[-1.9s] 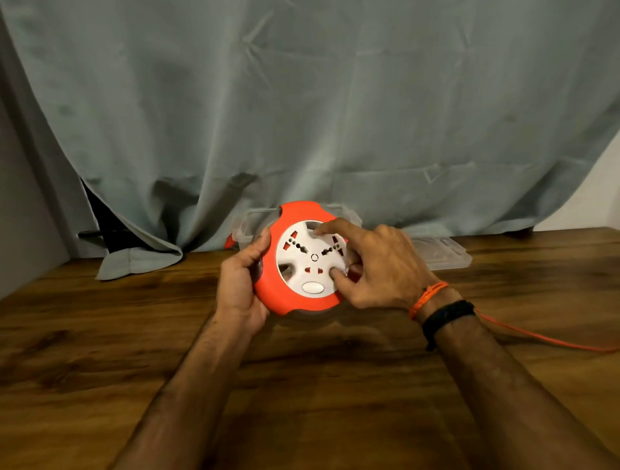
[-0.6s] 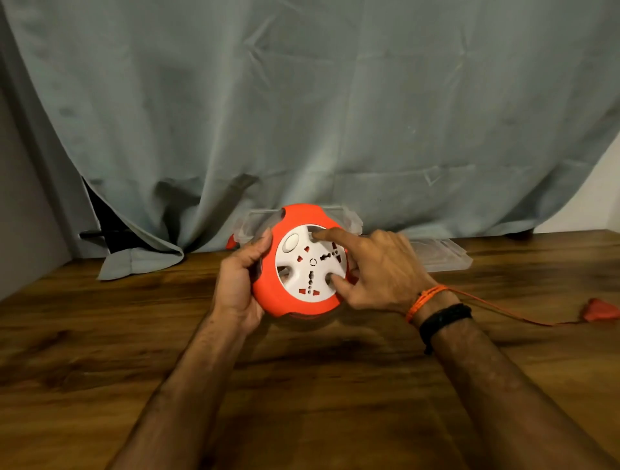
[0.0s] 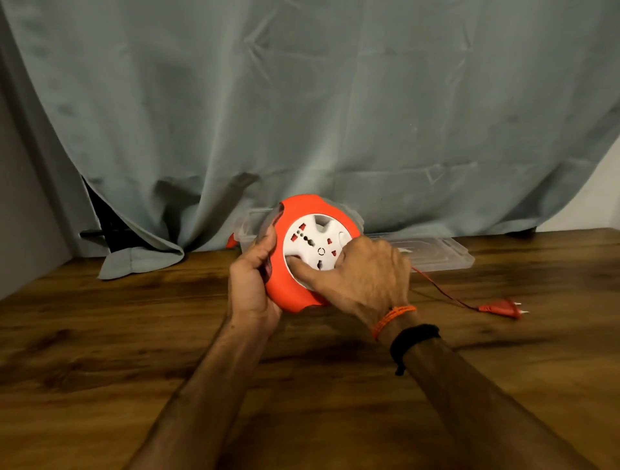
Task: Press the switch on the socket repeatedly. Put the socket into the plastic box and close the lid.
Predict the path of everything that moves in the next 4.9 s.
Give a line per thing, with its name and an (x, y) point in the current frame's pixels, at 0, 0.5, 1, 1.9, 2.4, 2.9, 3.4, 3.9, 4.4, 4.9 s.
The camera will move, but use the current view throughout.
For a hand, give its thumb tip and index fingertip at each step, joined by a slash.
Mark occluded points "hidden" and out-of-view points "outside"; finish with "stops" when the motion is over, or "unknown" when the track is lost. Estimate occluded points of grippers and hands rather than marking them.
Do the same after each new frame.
orange and white extension socket reel: (315, 252) (308, 254) (313, 256) (305, 258) (311, 256) (302, 253) (306, 256) (314, 260) (302, 252) (306, 258)
left hand: (276, 232)/(296, 224) (270, 230)/(292, 222) (278, 233)/(291, 221) (272, 233)/(288, 227) (279, 234)/(290, 223) (261, 231)/(282, 225) (271, 232)/(277, 223) (280, 238)/(285, 225) (264, 232)/(284, 228) (265, 237)/(282, 232)
right hand: (287, 257)/(343, 267) (328, 269)/(322, 229) (308, 279)/(336, 252) (323, 280)/(315, 235) (305, 280)/(333, 259) (298, 268)/(321, 250) (297, 277)/(327, 254) (300, 274)/(343, 275) (298, 261)/(329, 258) (348, 224)/(350, 239)

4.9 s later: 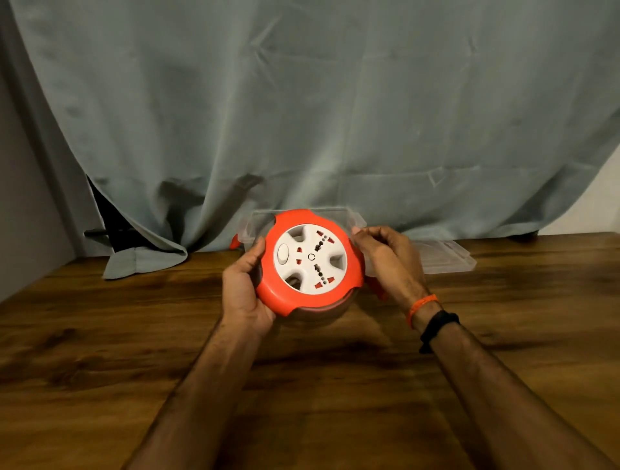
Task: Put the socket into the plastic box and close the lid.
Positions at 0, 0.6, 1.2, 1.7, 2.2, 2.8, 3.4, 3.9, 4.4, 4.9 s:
orange and white extension socket reel: (310, 261) (301, 273) (266, 303) (229, 331) (144, 354) (133, 367) (125, 364) stops
clear plastic box: (301, 235) (301, 235) (301, 235) (301, 235) (301, 235) (301, 235) (301, 235) (301, 235) (304, 242) (308, 247)
left hand: (269, 239)/(286, 234) (258, 253)/(276, 249) (208, 286)/(227, 270) (160, 320)/(166, 307) (66, 345)/(77, 326) (69, 363)/(73, 357) (210, 287)/(191, 300) (255, 220)/(236, 225) (268, 225)/(256, 229) (262, 224)/(240, 226)
right hand: (351, 227)/(353, 241) (336, 259)/(345, 255) (350, 277)/(338, 276) (286, 314)/(290, 292) (178, 329)/(193, 306) (173, 338)/(186, 311) (305, 293)/(313, 266) (361, 225)/(370, 224) (347, 224)/(342, 222) (366, 224)/(358, 218)

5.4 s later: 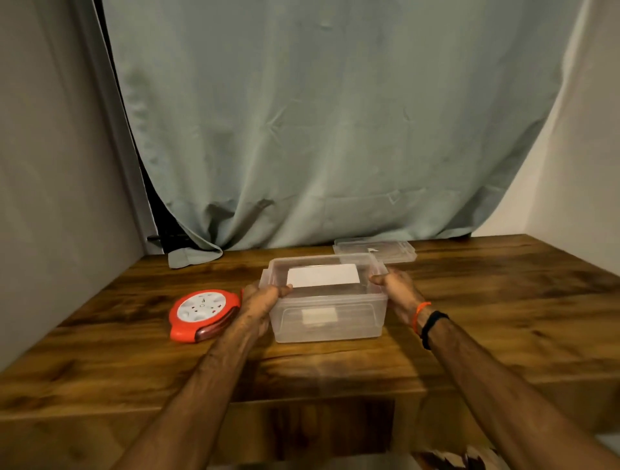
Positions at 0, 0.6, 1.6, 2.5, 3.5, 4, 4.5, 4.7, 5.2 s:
orange and white extension socket reel: (204, 313) (204, 313) (206, 314) (197, 265) (325, 281) (324, 307) stops
clear plastic box: (326, 299) (334, 310) stops
left hand: (294, 289)/(273, 282) (296, 290)/(274, 290) (179, 307)/(162, 308) (171, 272)/(155, 264) (278, 279)/(273, 280) (281, 283)/(280, 278) (284, 280)/(277, 275) (286, 265)/(269, 260) (340, 229)/(332, 230)
right hand: (369, 279)/(369, 272) (376, 282)/(391, 269) (216, 299)/(230, 299) (206, 252)/(213, 251) (329, 268)/(333, 265) (335, 298)/(335, 294) (335, 292)/(344, 296) (381, 276)/(374, 282) (394, 238)/(405, 231)

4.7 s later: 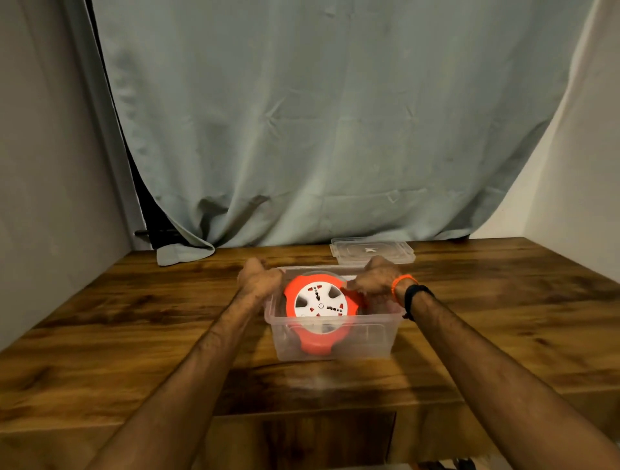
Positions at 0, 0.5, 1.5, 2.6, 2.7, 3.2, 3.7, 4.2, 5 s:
clear plastic lid: (372, 252) (372, 252) (371, 252) (321, 238) (322, 234) (332, 252) (332, 282) (332, 286) (333, 290)
left hand: (282, 267)/(265, 261) (340, 230)/(330, 230) (348, 244)/(337, 244) (253, 247)/(249, 237) (255, 238)/(249, 232) (250, 256)/(255, 245) (273, 279)/(267, 277) (272, 285)/(265, 281) (274, 277)/(278, 272)
right hand: (384, 282)/(377, 289) (395, 240)/(406, 233) (401, 243)/(405, 241) (382, 240)/(386, 231) (384, 235)/(391, 227) (407, 248)/(403, 247) (392, 272)/(390, 274) (393, 280)/(391, 281) (379, 274)/(375, 264)

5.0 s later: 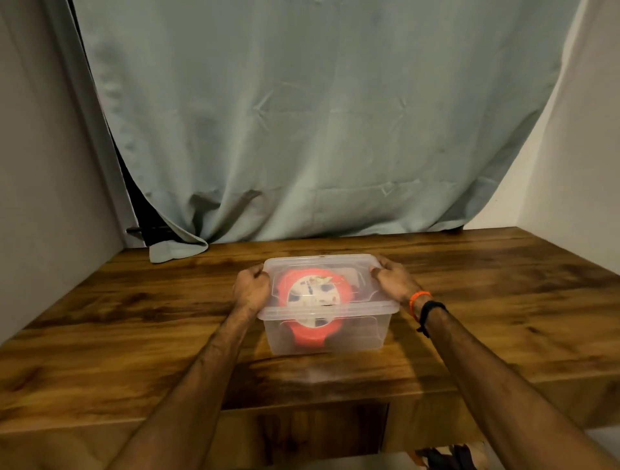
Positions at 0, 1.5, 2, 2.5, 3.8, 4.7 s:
orange and white extension socket reel: (314, 303) (314, 303) (314, 303) (314, 303) (309, 255) (304, 223)
clear plastic box: (326, 312) (326, 312) (326, 312) (326, 312) (314, 262) (309, 226)
clear plastic lid: (325, 283) (324, 283) (323, 283) (324, 282) (314, 241) (308, 209)
left hand: (266, 271)/(270, 266) (271, 279)/(265, 296) (271, 280)/(263, 284) (266, 271)/(252, 274) (313, 250)/(306, 240) (307, 204)/(296, 192)
right hand: (371, 266)/(368, 256) (374, 272)/(378, 275) (379, 270)/(386, 281) (372, 272)/(379, 280) (321, 255)/(322, 237) (312, 206)/(321, 189)

